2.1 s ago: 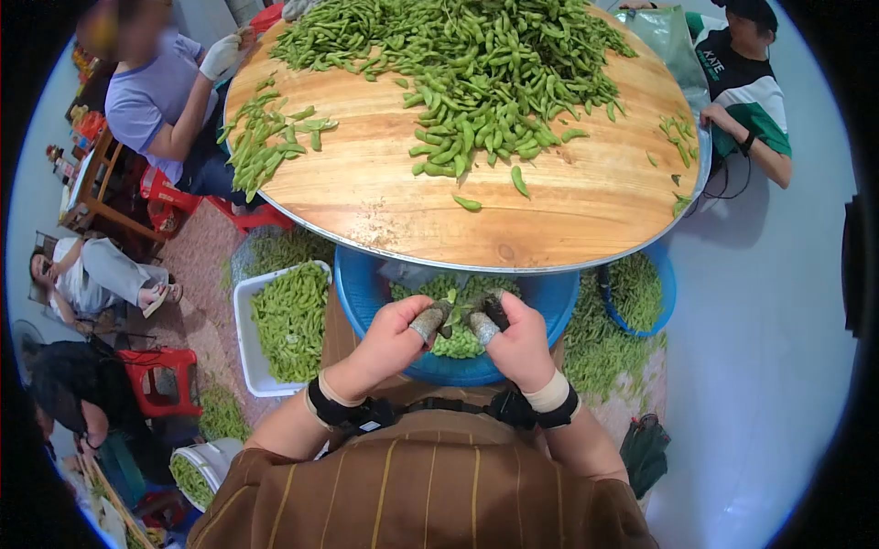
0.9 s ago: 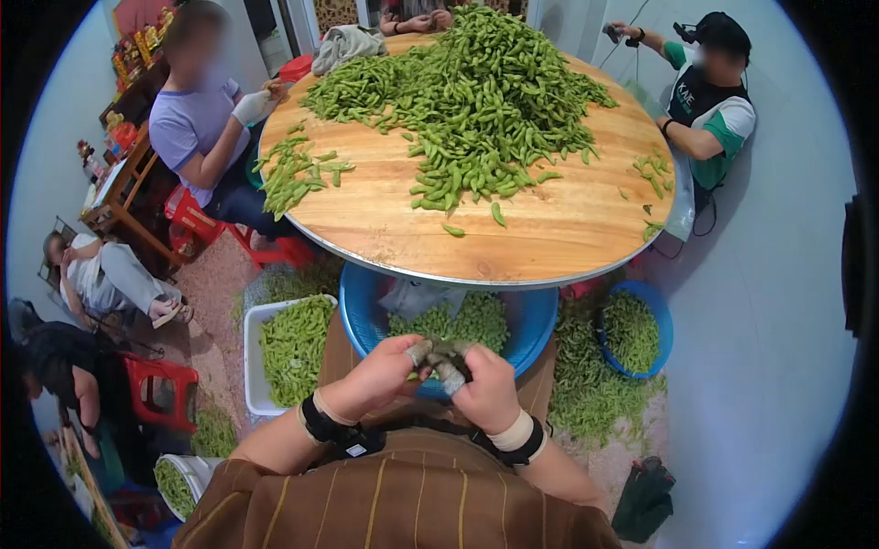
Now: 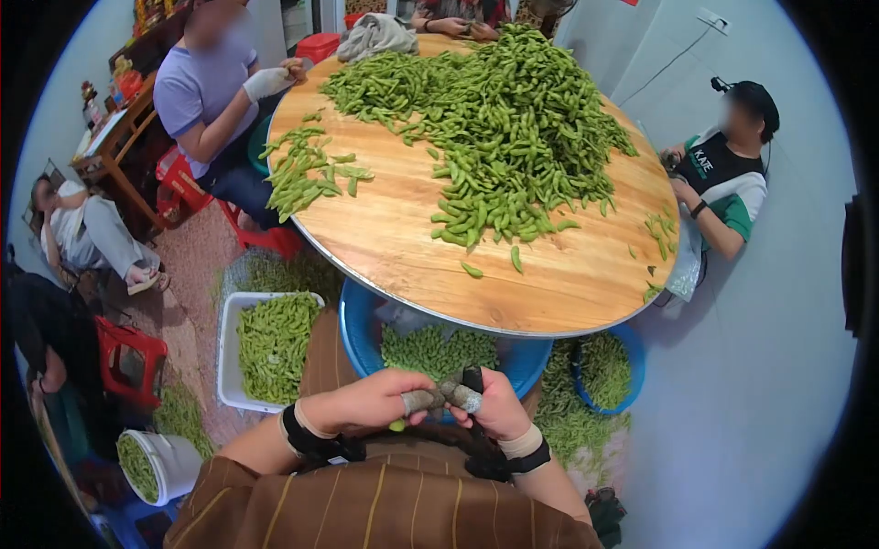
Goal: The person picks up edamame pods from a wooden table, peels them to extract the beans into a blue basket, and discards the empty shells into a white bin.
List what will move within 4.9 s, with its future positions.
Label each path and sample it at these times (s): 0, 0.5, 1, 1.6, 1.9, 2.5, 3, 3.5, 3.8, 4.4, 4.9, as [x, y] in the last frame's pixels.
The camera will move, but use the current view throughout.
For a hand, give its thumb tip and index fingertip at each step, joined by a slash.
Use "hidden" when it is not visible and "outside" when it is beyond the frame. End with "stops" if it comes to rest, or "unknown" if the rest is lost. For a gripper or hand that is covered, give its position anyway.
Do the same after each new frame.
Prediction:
green edamame pod: [472, 270] [472, 270] [472, 270] [472, 270] [472, 270] [472, 270] [477, 286] [471, 330] [456, 314] [461, 335] [455, 341]
small black peeling tool: [472, 380] [469, 334] [481, 304] [505, 292] [496, 297] [509, 302] [494, 295] [510, 335] [490, 332] [480, 346] [482, 349]
left hand: [428, 402]/[435, 408] [287, 343]/[280, 330] [413, 323]/[424, 296] [417, 314]/[424, 249] [429, 331]/[443, 254] [428, 327]/[438, 246] [435, 325]/[440, 290] [456, 339]/[464, 344] [448, 326]/[459, 327] [449, 346]/[455, 350] [432, 338]/[439, 355]
right hand: [450, 388]/[446, 391] [456, 339]/[458, 325] [473, 308]/[477, 294] [460, 318]/[486, 249] [457, 331]/[477, 250] [469, 337]/[493, 253] [486, 300]/[495, 287] [480, 345]/[482, 331] [484, 351]/[476, 323] [477, 352]/[462, 334] [464, 357]/[460, 337]

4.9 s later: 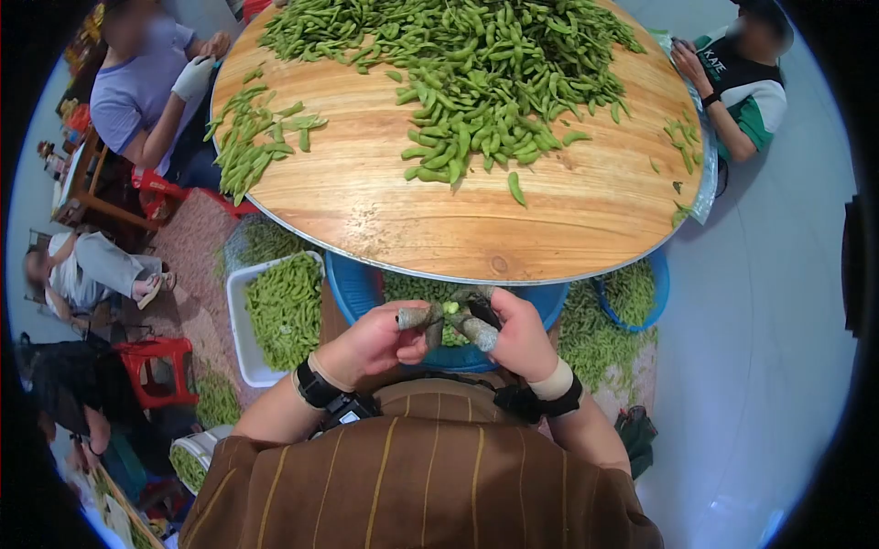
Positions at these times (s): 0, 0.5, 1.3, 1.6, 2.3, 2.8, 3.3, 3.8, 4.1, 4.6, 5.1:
green edamame pod: [450, 307] [400, 324] hidden hidden hidden hidden hidden hidden hidden hidden hidden
green edamame pod: [515, 188] [515, 188] [458, 266] [451, 277] [444, 319] [441, 320] [440, 312] [438, 357] hidden hidden hidden
green edamame pod: hidden hidden hidden hidden hidden hidden hidden hidden hidden [455, 180] [431, 226]
small black peeling tool: [485, 313] [488, 307] [493, 296] [483, 300] [469, 321] [470, 324] [474, 311] [465, 323] [477, 213] [477, 190] [469, 256]
left hand: [424, 306]/[435, 326] [402, 314]/[401, 333] [450, 290]/[464, 285] [438, 297]/[452, 286] [440, 334]/[435, 324] [430, 315]/[436, 330] [424, 337]/[427, 335] [414, 356]/[416, 362] [337, 316]/[325, 310] [410, 271]/[418, 259] [429, 252]/[445, 246]
right hand: [464, 325]/[457, 300] [470, 322]/[480, 312] [477, 301]/[481, 278] [472, 315]/[469, 289] [466, 331]/[447, 318] [469, 336]/[452, 323] [478, 330]/[481, 313] [443, 341]/[449, 341] [448, 230]/[468, 231] [460, 203]/[478, 207] [443, 267]/[454, 254]

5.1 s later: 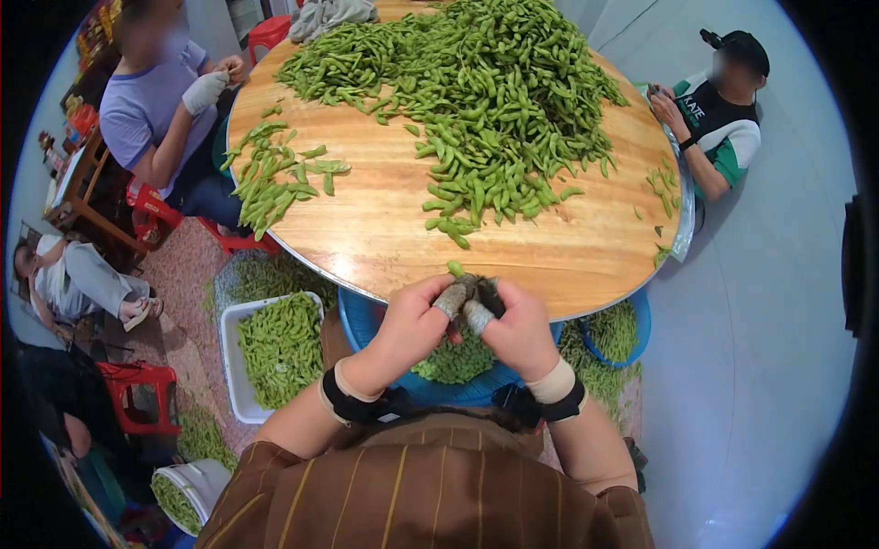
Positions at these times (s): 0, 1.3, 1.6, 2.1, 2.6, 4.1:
green edamame pod: [457, 272] [473, 342] [471, 348] [470, 366] [465, 355] [470, 357]
small black peeling tool: [490, 298] [498, 348] [491, 352] [495, 359] [496, 351] [494, 351]
left hand: [457, 295]/[469, 289] [452, 357]/[454, 347] [466, 363]/[465, 364] [461, 385]/[460, 394] [455, 375]/[460, 381] [458, 349]/[456, 375]
right hand: [469, 307]/[476, 296] [493, 364]/[474, 344] [493, 366]/[473, 354] [482, 371]/[482, 356] [481, 358]/[489, 357] [476, 366]/[471, 360]

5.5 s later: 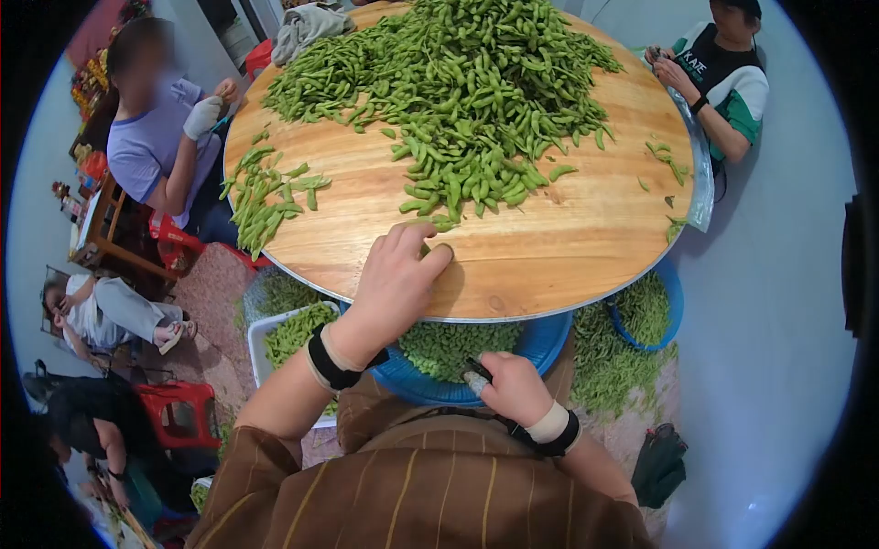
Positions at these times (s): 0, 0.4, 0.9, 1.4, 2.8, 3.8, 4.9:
green edamame pod: [426, 250] [456, 345] [451, 354] [451, 340] [455, 362] [454, 362] [435, 353]
small black peeling tool: [479, 369] [497, 339] [487, 348] [478, 352] [484, 348] [482, 362] [473, 352]
left hand: [424, 273]/[440, 252] [451, 323]/[462, 303] [444, 346]/[456, 348] [445, 350]/[449, 329] [447, 360]/[457, 370] [447, 378]/[454, 380] [437, 358]/[442, 360]
right hand: [481, 378]/[486, 371] [476, 353]/[474, 341] [470, 355]/[470, 339] [469, 367]/[463, 354] [468, 361]/[469, 361] [467, 370]/[467, 358] [467, 364]/[475, 352]

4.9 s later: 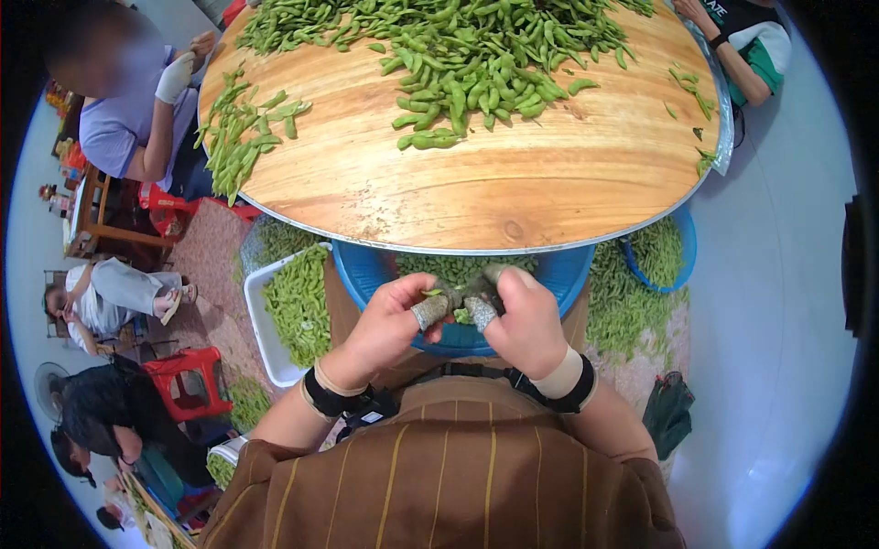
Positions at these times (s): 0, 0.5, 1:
green edamame pod: [442, 295] [445, 306] [454, 275]
left hand: [446, 301]/[451, 303] [452, 319]/[460, 317] [446, 291]/[456, 298]

